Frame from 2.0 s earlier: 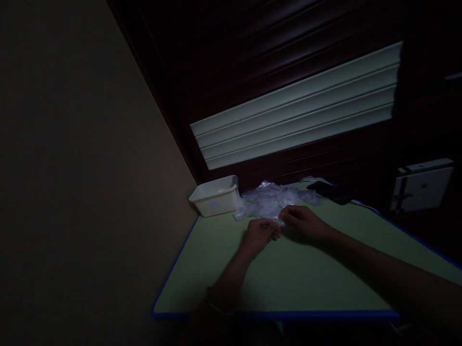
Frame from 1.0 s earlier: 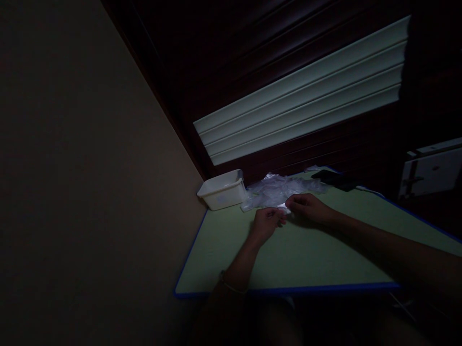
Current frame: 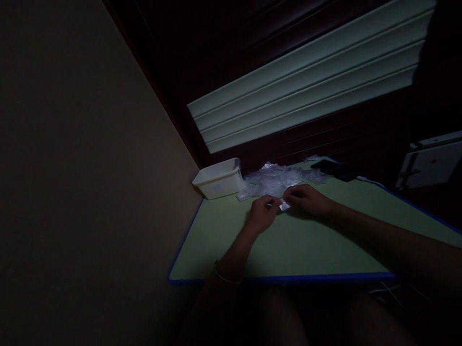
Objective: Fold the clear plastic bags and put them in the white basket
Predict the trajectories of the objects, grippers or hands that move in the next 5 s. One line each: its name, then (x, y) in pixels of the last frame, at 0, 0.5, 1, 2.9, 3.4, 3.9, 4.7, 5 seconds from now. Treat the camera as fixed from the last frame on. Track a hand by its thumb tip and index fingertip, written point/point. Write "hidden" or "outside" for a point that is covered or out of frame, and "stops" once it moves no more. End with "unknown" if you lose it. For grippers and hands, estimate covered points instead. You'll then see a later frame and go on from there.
small folded clear plastic bag: (284, 206) (282, 203) (284, 202) (215, 178) (222, 179) (222, 178) hidden hidden
left hand: (279, 201)/(282, 204) (278, 197)/(281, 197) (280, 202)/(284, 206) (217, 175)/(215, 173) (212, 188)/(212, 185) (215, 178)/(211, 177) (244, 191)/(242, 193) (248, 192)/(246, 193)
right hand: (283, 197)/(285, 203) (283, 195)/(284, 201) (284, 193)/(286, 200) (282, 201)/(290, 213) (282, 203)/(291, 215) (281, 202)/(290, 215) (281, 203)/(286, 214) (281, 203)/(286, 213)

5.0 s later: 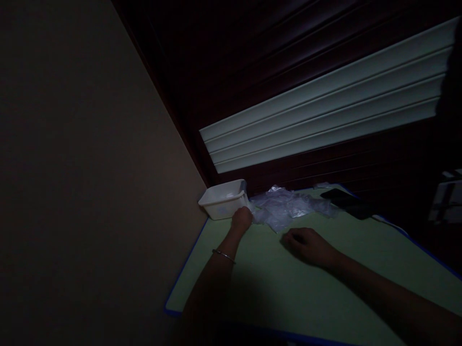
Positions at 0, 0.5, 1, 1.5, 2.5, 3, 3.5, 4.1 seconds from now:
clear plastic bag: (260, 212) (275, 214) (284, 221) (287, 222) (295, 239) (302, 249) (315, 256) (311, 268)
left hand: (253, 216)/(252, 216) (262, 204)/(262, 202) (277, 214)/(279, 214) (270, 209)/(281, 215) (267, 210)/(270, 217) (266, 209)/(273, 220) (293, 240)/(289, 220) (285, 227)/(283, 233)
right hand: (286, 237)/(291, 248) (291, 217)/(289, 218) (292, 217)/(293, 222) (297, 209)/(301, 226) unknown

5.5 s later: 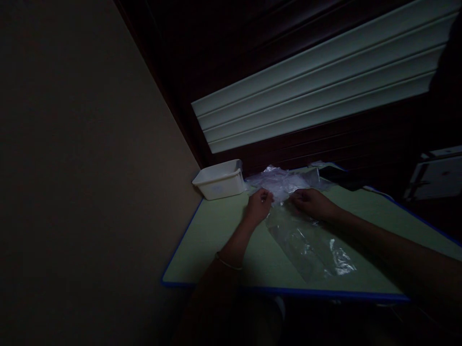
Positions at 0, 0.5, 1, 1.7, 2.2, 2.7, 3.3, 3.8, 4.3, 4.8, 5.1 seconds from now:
clear plastic bag: (307, 240) (303, 238) (307, 237) (306, 241) (305, 235) (305, 235) (307, 236) (304, 235) (299, 235) stops
left hand: (272, 194)/(273, 197) (279, 195)/(276, 197) (297, 216)/(296, 213) (294, 227)/(292, 204) (294, 224)/(289, 203) (280, 219)/(285, 212) (281, 222)/(284, 223) (271, 210)/(278, 211) (271, 214)/(275, 215) (268, 207)/(270, 208) (258, 203)/(257, 206)
right hand: (291, 200)/(292, 206) (296, 197)/(295, 195) (298, 195)/(299, 188) (284, 213)/(279, 195) (317, 182)/(314, 171) (299, 192)/(294, 186) (293, 216)/(288, 207) (293, 214)/(288, 207) (293, 213)/(288, 206) (306, 189)/(299, 187) (303, 192)/(299, 190)

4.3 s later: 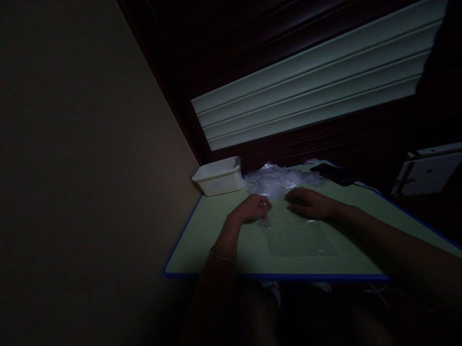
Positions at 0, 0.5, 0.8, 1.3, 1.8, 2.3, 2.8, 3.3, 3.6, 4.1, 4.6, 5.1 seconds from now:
clear plastic bag: (295, 228) (295, 226) (295, 226) (295, 226) (297, 228) (299, 229) (302, 228) (303, 229) stops
left hand: (269, 209)/(272, 210) (267, 202)/(268, 203) (257, 199)/(255, 201) (264, 200)/(262, 202) (270, 198)/(270, 199) (270, 198)/(271, 199) (275, 196)/(277, 200) (282, 211)/(279, 196) (277, 213)/(278, 199) (281, 213)/(278, 204) (277, 206)/(279, 201) (280, 207)/(282, 206)
right hand: (290, 208)/(285, 201) (302, 184)/(296, 183) (299, 187)/(295, 186) (295, 196)/(291, 193) (292, 204)/(289, 196) (292, 204)/(289, 196) (292, 204)/(289, 196) (292, 203)/(289, 195) (293, 204)/(288, 196) (293, 197)/(290, 190) (292, 197)/(285, 189) (288, 201)/(281, 197)

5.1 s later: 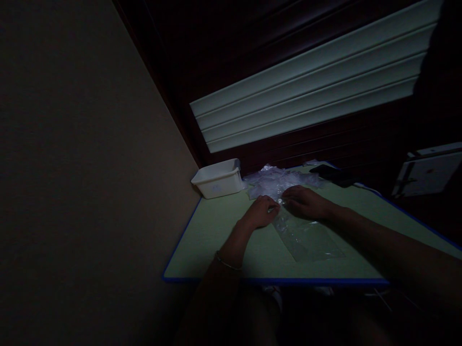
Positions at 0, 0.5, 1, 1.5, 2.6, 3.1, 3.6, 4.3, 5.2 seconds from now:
left hand: (280, 209)/(281, 208) (283, 212)/(288, 203) (282, 210)/(286, 210) (280, 212)/(288, 209) (290, 217)/(292, 217) (302, 222)/(291, 216) (307, 229)/(293, 216) (305, 227)/(299, 222) (300, 216)/(297, 219)
right hand: (287, 203)/(280, 200) (289, 203)/(283, 201) (295, 193)/(288, 189) (294, 203)/(287, 204) (296, 193)/(291, 196) (298, 194)/(299, 197) (298, 194)/(298, 197) (297, 191)/(296, 194) (297, 179)/(294, 178)

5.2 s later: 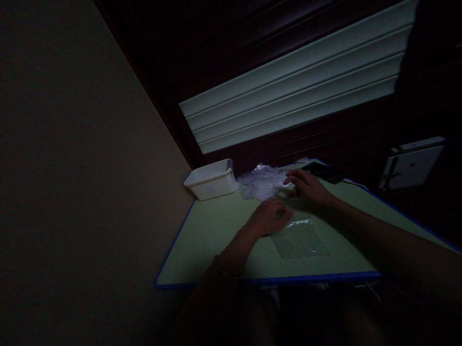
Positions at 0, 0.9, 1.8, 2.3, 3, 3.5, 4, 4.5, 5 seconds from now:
clear plastic bag: (296, 231) (294, 228) (289, 229) (286, 230) (285, 220) (289, 215) (293, 221) (291, 228) (290, 228)
left hand: (293, 214)/(290, 217) (267, 205)/(269, 204) (283, 218)/(276, 196) (279, 208)/(274, 194) (270, 200)/(269, 195) (264, 197)/(266, 192) (274, 212)/(281, 213) (290, 219)/(286, 216) (283, 204)/(282, 211)
right hand: (289, 177)/(286, 177) (290, 188)/(290, 191) (288, 201)/(289, 203) (287, 203)/(288, 204) (281, 199)/(284, 201) (288, 201)/(286, 196) (284, 197)/(281, 193) (282, 199)/(278, 193) (279, 195)/(279, 195)

